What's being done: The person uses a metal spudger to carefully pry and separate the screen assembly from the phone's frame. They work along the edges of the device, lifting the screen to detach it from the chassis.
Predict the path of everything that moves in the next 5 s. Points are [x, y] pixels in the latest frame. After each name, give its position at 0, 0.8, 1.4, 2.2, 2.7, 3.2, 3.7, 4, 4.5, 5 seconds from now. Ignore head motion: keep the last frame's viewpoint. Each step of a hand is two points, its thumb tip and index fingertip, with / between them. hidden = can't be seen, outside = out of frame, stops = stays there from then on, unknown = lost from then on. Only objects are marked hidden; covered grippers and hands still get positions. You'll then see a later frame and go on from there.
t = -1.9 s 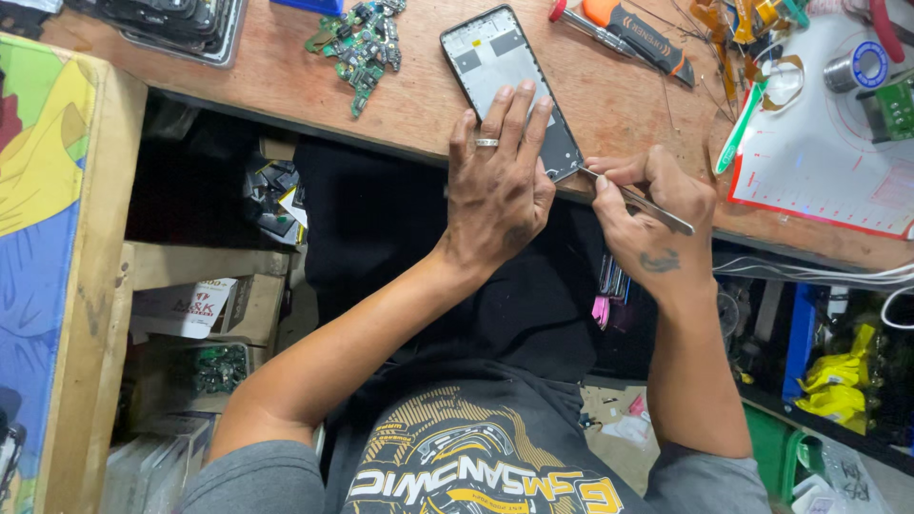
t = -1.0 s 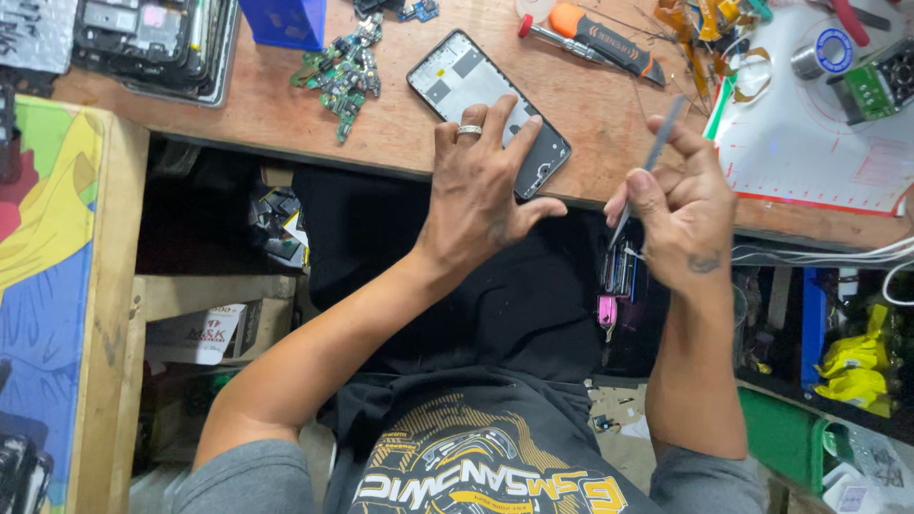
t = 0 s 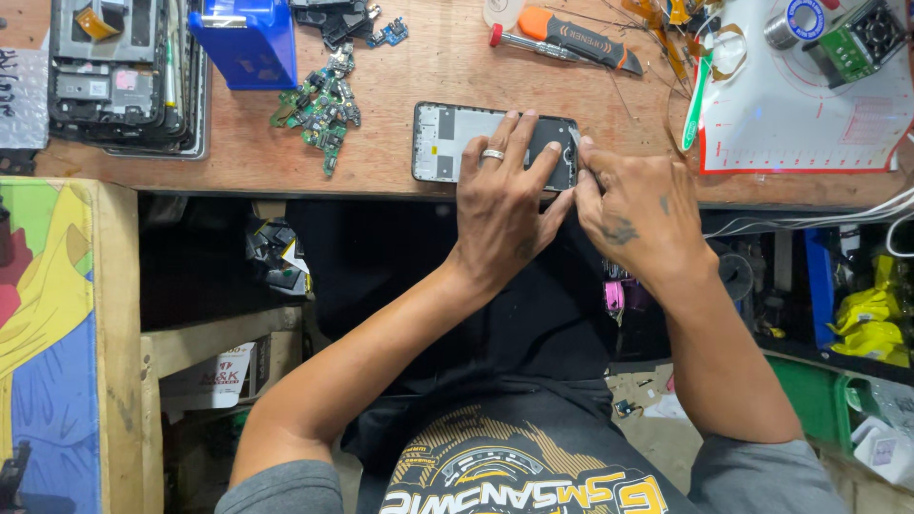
black and silver phone chassis: [496, 147] [492, 156] [490, 157] [485, 142] [478, 121] stops
thin metal spudger: [588, 174] hidden hidden [633, 139] [618, 188] [605, 195] [614, 193] [615, 188] [608, 188] [587, 203]
left hand: [570, 194]/[555, 144] [570, 185]/[548, 149] [572, 186]/[548, 148] [558, 190]/[543, 150] [548, 181]/[523, 164] [549, 176]/[529, 136] [548, 177]/[527, 142] stops
right hand: [582, 173]/[579, 147] [572, 162]/[583, 161] [573, 162]/[577, 143] [614, 135]/[621, 107] [593, 172]/[616, 173] [578, 170]/[601, 182] [588, 168]/[610, 182] [585, 161]/[606, 178] [582, 166]/[605, 182] [571, 171]/[582, 183]

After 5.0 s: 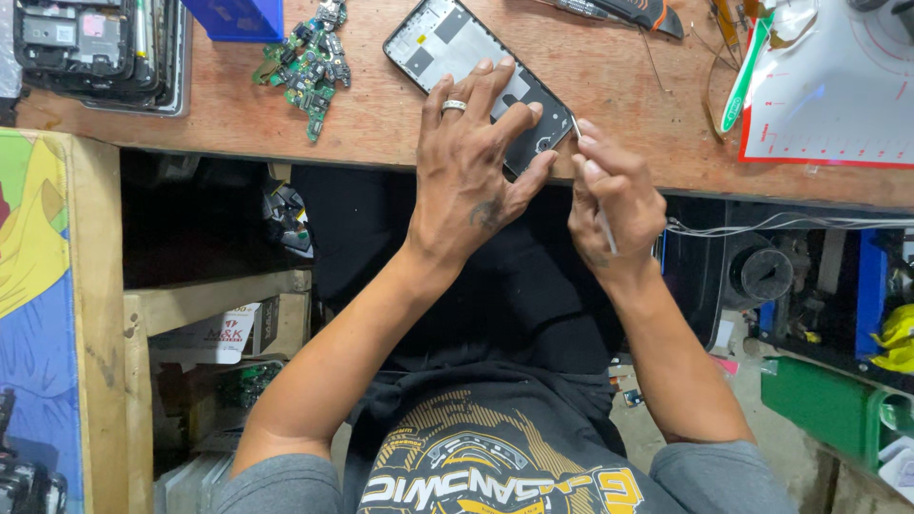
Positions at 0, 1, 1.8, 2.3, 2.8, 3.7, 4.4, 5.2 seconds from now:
thin metal spudger: [594, 188] [617, 185] [613, 183] [605, 181] [620, 176] [616, 171] [596, 169] [587, 205]
left hand: [551, 152]/[532, 114] [544, 158]/[527, 115] [545, 158]/[525, 118] [543, 156]/[522, 122] [541, 156]/[525, 116] [539, 157]/[522, 119] [531, 168]/[522, 128] [512, 114]/[487, 44]
right hand: [580, 150]/[590, 165] [589, 157]/[614, 175] [591, 149]/[614, 170] [583, 145]/[603, 173] [592, 137]/[612, 161] [586, 130]/[607, 153] [566, 144]/[586, 147] [574, 178]/[591, 191]

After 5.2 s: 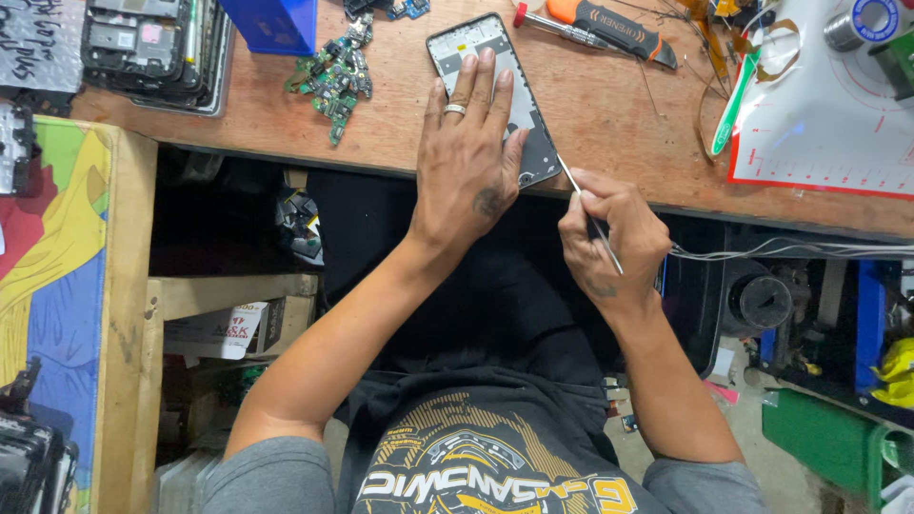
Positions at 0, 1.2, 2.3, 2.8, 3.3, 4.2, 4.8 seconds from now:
thin metal spudger: [590, 214] [595, 224] [586, 202] [587, 197] [590, 185] [575, 187] [563, 144]
right hand: [579, 190]/[593, 202] [582, 199]/[597, 215] [577, 176]/[586, 182] [578, 172]/[587, 186] [578, 159]/[587, 169] [562, 160]/[568, 170] [552, 124]/[563, 131]

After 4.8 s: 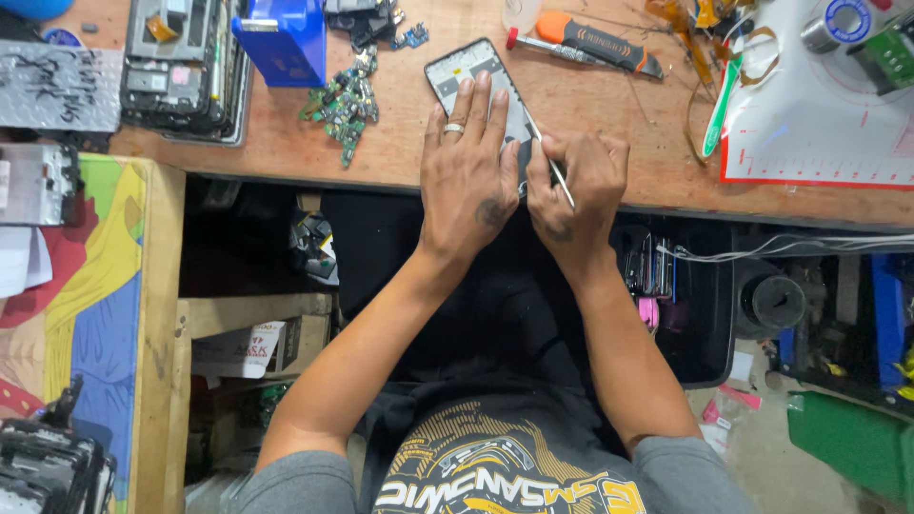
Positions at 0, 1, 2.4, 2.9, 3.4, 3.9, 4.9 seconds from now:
thin metal spudger: [551, 161] [600, 215] [567, 163] [541, 107] [548, 119] [552, 127] [543, 129]
left hand: [514, 145]/[500, 89] [522, 148]/[496, 89] [520, 145]/[493, 82] [516, 148]/[489, 81] [518, 149]/[489, 83] [515, 149]/[486, 86] [519, 148]/[477, 83]
right hand: [540, 143]/[550, 149] [581, 190]/[594, 202] [551, 143]/[565, 148] [525, 92]/[541, 103] [531, 101]/[543, 111] [534, 111]/[551, 123] [530, 116]/[542, 117]

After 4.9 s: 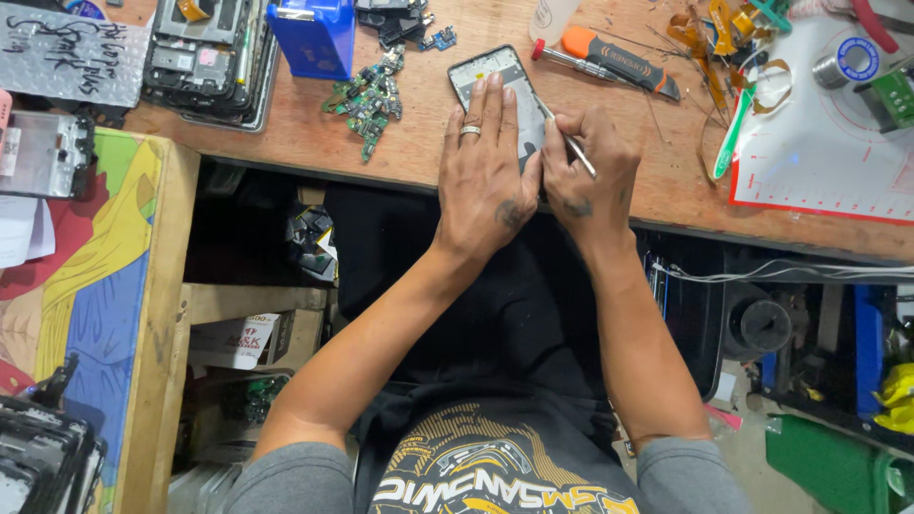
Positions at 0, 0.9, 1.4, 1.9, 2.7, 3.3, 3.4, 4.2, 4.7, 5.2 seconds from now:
black and silver phone chassis: [508, 128] [512, 126] [504, 127] [501, 127] [499, 126] [498, 128] [498, 130] [510, 134] [526, 135] [526, 140]
thin metal spudger: [566, 137] [599, 169] [565, 157] [540, 123] [541, 126] [583, 124] [594, 124] [662, 122] [660, 167] [602, 227]
left hand: [539, 154]/[504, 88] [526, 146]/[507, 87] [522, 148]/[501, 86] [523, 149]/[500, 87] [523, 144]/[500, 85] [521, 147]/[503, 88] [519, 146]/[500, 85] [508, 161]/[521, 120] [527, 118]/[498, 51] [497, 74]/[478, 56]
right hand: [554, 124]/[565, 126] [590, 173]/[583, 119] [576, 182]/[565, 135] [541, 139]/[534, 118] [541, 130]/[533, 114] [520, 114]/[517, 102] [526, 110]/[524, 102] [652, 115]/[643, 131] [633, 142]/[636, 146] [588, 193]/[586, 172]

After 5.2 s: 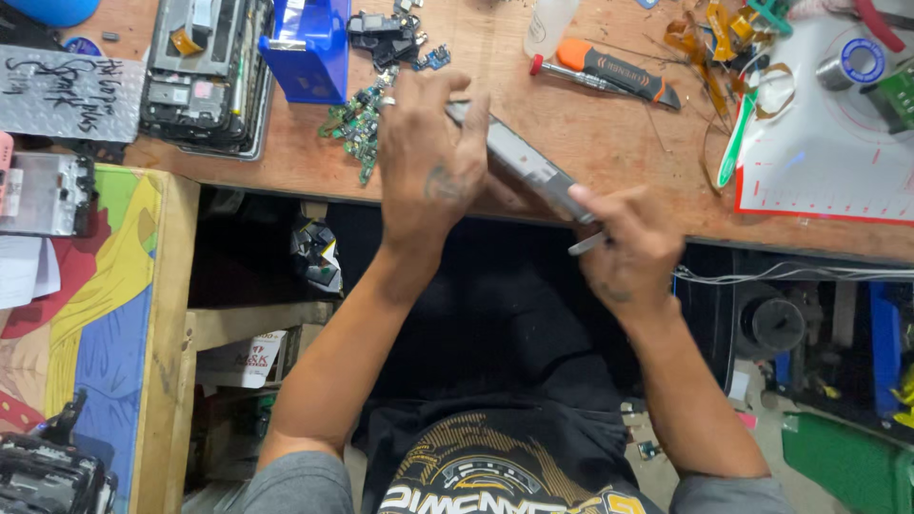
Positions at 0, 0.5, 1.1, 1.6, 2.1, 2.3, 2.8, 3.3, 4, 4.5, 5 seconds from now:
black and silver phone chassis: [517, 157] [560, 123] [813, 96] [910, 133] [855, 141] [763, 113] [655, 104] [619, 119] [501, 168] [512, 186] [510, 186]
thin metal spudger: [597, 240] [710, 226] [879, 206] [890, 232] [902, 260] [842, 234] [735, 208] [693, 209] [680, 198] [594, 187] [565, 180]
left hand: [484, 95]/[465, 77] [472, 70]/[475, 58] [551, 150]/[494, 85] [568, 185]/[533, 113] [535, 147]/[498, 92] [642, 281]/[686, 274] [533, 152]/[490, 95] [578, 195]/[576, 204] [509, 163]/[473, 90] [542, 163]/[510, 93] [536, 166]/[503, 103]
right hand: [581, 206]/[578, 187] [618, 168]/[627, 160] [826, 175]/[821, 174] outside/[891, 239] [862, 222]/[851, 222] [793, 213]/[798, 191] [695, 173]/[699, 167] [653, 168]/[672, 173] [667, 182]/[626, 148] [571, 169]/[569, 149] [545, 160]/[544, 139]

